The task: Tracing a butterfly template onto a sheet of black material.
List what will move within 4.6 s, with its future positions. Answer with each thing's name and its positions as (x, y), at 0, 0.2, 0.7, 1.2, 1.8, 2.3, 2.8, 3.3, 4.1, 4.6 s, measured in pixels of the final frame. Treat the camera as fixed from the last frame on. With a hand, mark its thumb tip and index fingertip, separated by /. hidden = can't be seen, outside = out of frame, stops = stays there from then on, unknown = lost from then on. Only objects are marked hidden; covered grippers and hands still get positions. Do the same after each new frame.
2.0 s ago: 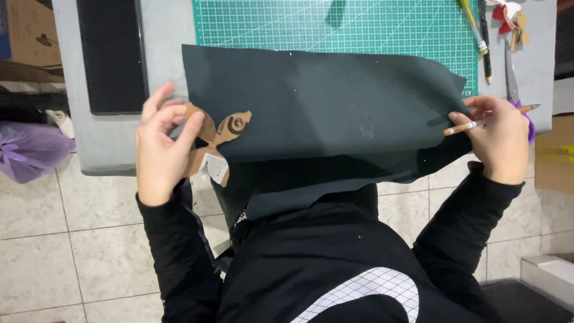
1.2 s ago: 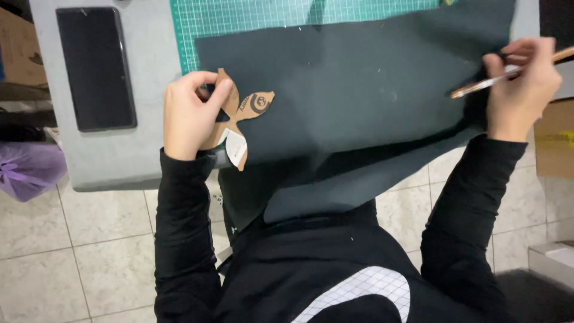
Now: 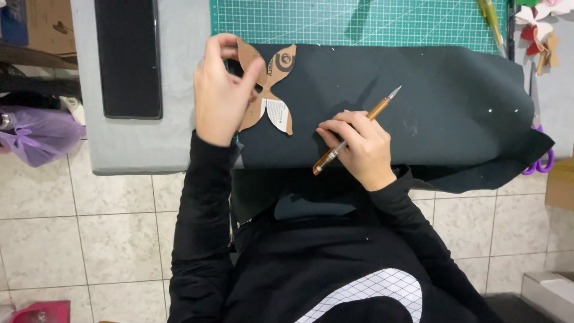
cardboard butterfly template: (266, 92) (267, 91) (273, 95) (278, 95) (280, 96) (277, 95) (276, 96) (277, 93) (279, 83) (278, 80)
orange gel pen: (357, 130) (356, 130) (354, 128) (350, 129) (347, 129) (345, 128) (345, 128) (346, 129) (441, 12) (347, 10)
left hand: (261, 60)/(237, 41) (267, 119)/(237, 91) (268, 128)/(250, 111) (275, 115)/(248, 87) (275, 129)/(253, 109) (271, 127)/(252, 113) (277, 129)/(250, 110) (305, 106)/(288, 72) stops
right hand: (319, 128)/(328, 124) (320, 128)/(328, 124) (314, 131)/(323, 123) (305, 139)/(319, 122) (305, 137)/(313, 122) (304, 137)/(311, 121) (304, 137)/(311, 121) (306, 137)/(314, 123) (386, 11)/(382, 2) (319, 25)/(335, 19)

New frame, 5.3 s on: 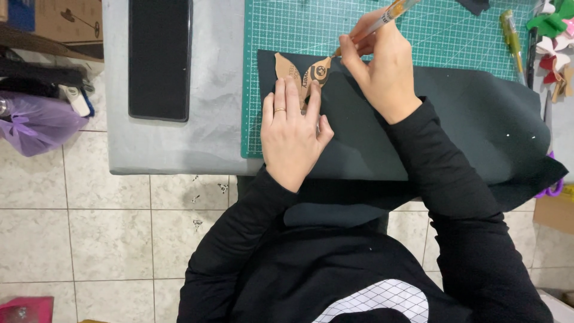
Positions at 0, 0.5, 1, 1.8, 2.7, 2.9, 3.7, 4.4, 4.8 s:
orange gel pen: (377, 23) (371, 24) (352, 25) (348, 24) (350, 25) (344, 31) (317, 21) (304, 16) (333, 25)
right hand: (341, 40)/(358, 33) (335, 38)/(353, 33) (318, 46)/(332, 34) (314, 50)/(326, 39) (316, 49)/(330, 39) (308, 58)/(321, 46) (293, 41)/(307, 31) (283, 36)/(294, 24) (302, 56)/(315, 43)

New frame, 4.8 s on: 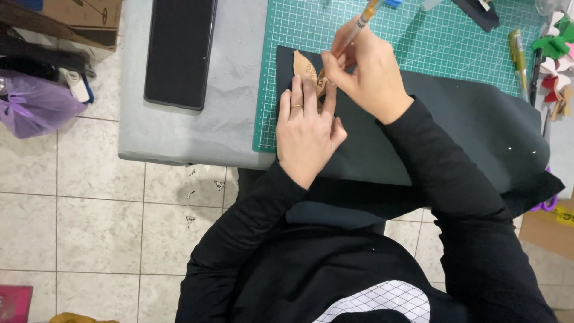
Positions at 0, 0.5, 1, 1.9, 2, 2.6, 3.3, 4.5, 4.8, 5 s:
cardboard butterfly template: (317, 83) (314, 85) (314, 88) (311, 92) (311, 92) (309, 94) (310, 93) (309, 98) stops
orange gel pen: (357, 28) (333, 11) (323, 12) (320, 16) (319, 18) (334, 44) (311, 15) (377, 40) (354, 61) (347, 67)
left hand: (336, 118)/(325, 77) (340, 118)/(323, 80) (339, 118)/(324, 79) (339, 119)/(320, 81) (339, 119)/(320, 81) (343, 118)/(320, 86) (338, 118)/(322, 80) (303, 113)/(294, 39) (303, 116)/(285, 36) (304, 116)/(284, 36)
right hand: (323, 55)/(338, 43) (304, 25)/(321, 20) (297, 29)/(311, 19) (291, 36)/(307, 29) (290, 39)/(306, 31) (299, 71)/(312, 61) (291, 35)/(302, 26) (325, 62)/(338, 53) (311, 76)/(319, 69) (306, 81)/(318, 72)

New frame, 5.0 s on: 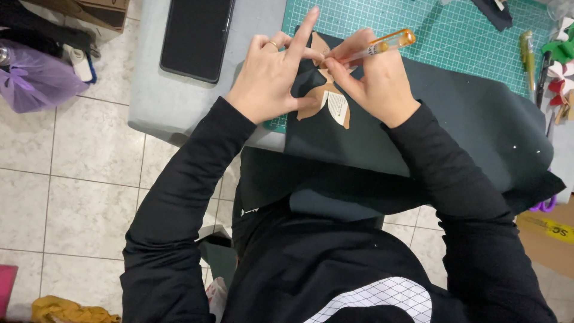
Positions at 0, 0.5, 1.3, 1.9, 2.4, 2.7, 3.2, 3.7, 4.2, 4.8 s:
cardboard butterfly template: (330, 83) (330, 82) (331, 83) (330, 82) (330, 84) (331, 85) (330, 86) (334, 82) (340, 77) (342, 75)
orange gel pen: (370, 51) (374, 48) (376, 36) (376, 41) (355, 50) (341, 63) (363, 42) (453, 58) (377, 78) (356, 77)
left hand: (319, 102)/(313, 14) (320, 102)/(314, 14) (320, 105)/(315, 17) (317, 101)/(314, 16) (319, 96)/(313, 21) (318, 97)/(317, 23) (317, 101)/(323, 25) (318, 97)/(323, 86) (321, 94)/(335, 70) (322, 75)/(340, 64)
right hand: (328, 62)/(340, 55) (334, 68)/(347, 61) (334, 62)/(347, 55) (335, 63)/(350, 57) (318, 73)/(329, 64) (310, 91)/(323, 82) (324, 68)/(339, 62) (387, 72)/(410, 70) (326, 87)/(344, 79) (315, 91)/(329, 89)

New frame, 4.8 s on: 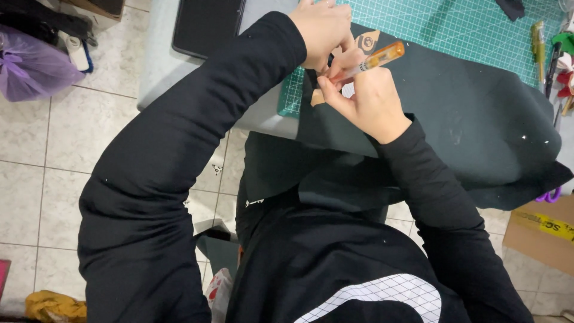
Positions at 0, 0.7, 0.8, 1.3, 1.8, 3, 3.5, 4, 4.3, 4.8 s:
orange gel pen: (362, 66) (364, 62) (365, 63) (364, 69) (365, 71) (401, 53) (385, 77) (374, 73) (425, 49) (454, 79)
left hand: (324, 67)/(343, 56) (326, 61)/(344, 51) (330, 64)/(343, 51) (325, 80)/(338, 56) (328, 79)/(336, 55) (325, 85)/(334, 63) (326, 86)/(334, 66) (328, 83)/(336, 60) (324, 85)/(330, 66) (329, 84)/(343, 87)
right hand: (320, 82)/(334, 80) (320, 79)/(334, 78) (321, 79)/(335, 79) (317, 92)/(332, 84) (320, 92)/(335, 83) (351, 74)/(368, 65) (340, 89)/(357, 81) (328, 95)/(344, 83) (363, 72)/(381, 62) (396, 84)/(414, 77)

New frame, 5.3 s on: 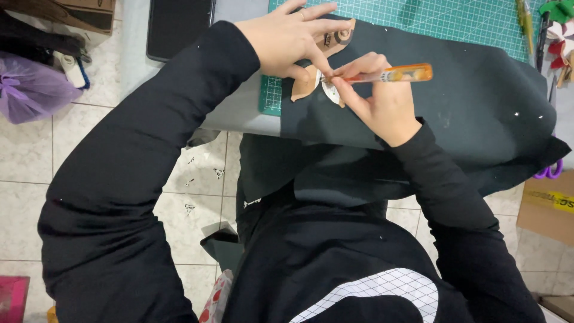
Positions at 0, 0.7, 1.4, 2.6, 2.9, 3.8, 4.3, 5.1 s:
orange gel pen: (378, 76) (388, 94) (397, 96) (410, 93) (411, 94) (419, 81) (414, 51) (398, 26)
left hand: (303, 82)/(330, 77) (305, 75)/(332, 77) (306, 76)/(331, 74) (315, 72)/(324, 77) (316, 82)/(327, 78) (313, 83)/(336, 83) (313, 88)/(337, 85) (310, 92)/(339, 88)
right hand: (335, 81)/(352, 74) (342, 100)/(359, 89) (352, 103)/(371, 93) (358, 96)/(378, 88) (362, 97)/(382, 90) (370, 88)/(390, 82) (367, 67)/(383, 65) (348, 41)/(364, 36)

